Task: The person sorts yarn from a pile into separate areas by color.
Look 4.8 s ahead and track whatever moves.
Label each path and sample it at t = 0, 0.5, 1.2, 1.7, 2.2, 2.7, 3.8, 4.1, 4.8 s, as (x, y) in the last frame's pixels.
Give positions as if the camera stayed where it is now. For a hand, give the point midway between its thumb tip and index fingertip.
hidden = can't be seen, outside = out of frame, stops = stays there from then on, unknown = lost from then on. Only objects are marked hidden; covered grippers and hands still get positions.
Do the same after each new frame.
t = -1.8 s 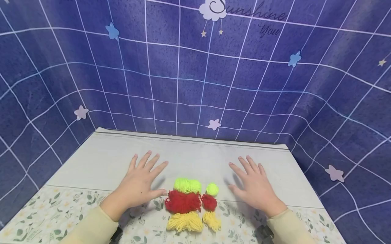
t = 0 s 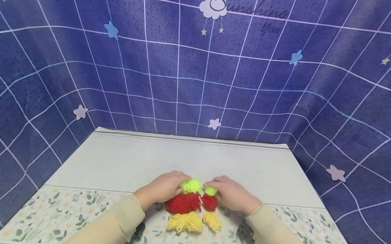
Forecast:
small neon green yarn ball: (211, 190) (223, 186) (260, 179) (267, 182) stops
large neon green yarn bundle: (191, 186) (191, 186) (190, 186) (190, 186) (190, 186) (199, 178) (236, 168) (249, 167) (257, 178)
right hand: (204, 190) (216, 186) (254, 178) (261, 183) (262, 181) (262, 181) (262, 179) (263, 178) (266, 180)

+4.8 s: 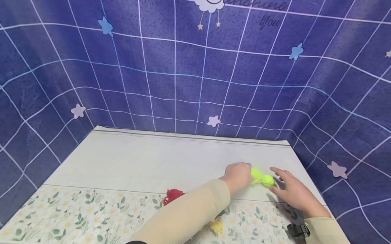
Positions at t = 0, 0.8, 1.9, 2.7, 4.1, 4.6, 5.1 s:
small red yarn bundle: (209, 200) (209, 200) (211, 200) (212, 202) (207, 172) (204, 156) (200, 153)
large red yarn bundle: (173, 196) hidden (185, 202) stops
left hand: (247, 176) (238, 173) (186, 190) (184, 199) (184, 202) stops
right hand: (266, 177) (253, 176) (206, 194) (205, 203) (202, 172) (200, 156) (197, 154)

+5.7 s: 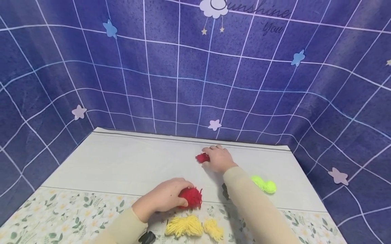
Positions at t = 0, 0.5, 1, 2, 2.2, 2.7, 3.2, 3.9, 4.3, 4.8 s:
large red yarn bundle: (190, 197) (186, 165) (189, 158) (183, 158) stops
large yellow yarn bundle: (185, 226) (185, 226) (185, 226) (185, 226) (185, 226) (185, 226) (188, 226) (189, 229) (185, 221) (163, 194)
left hand: (186, 196) (181, 165) (185, 156) (184, 169) (184, 180) (185, 208) (188, 224) (185, 227) (182, 219) (159, 192)
right hand: (198, 157) (200, 157) (199, 158) (198, 166) (198, 176) (204, 208) (205, 229) stops

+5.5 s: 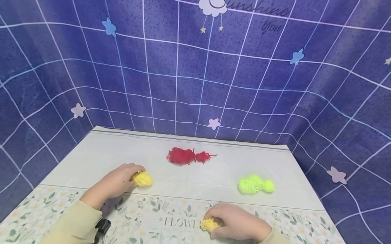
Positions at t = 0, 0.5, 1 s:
small yellow yarn bundle: (210, 224) (196, 208) (168, 184)
right hand: (203, 228) (190, 213) (163, 185)

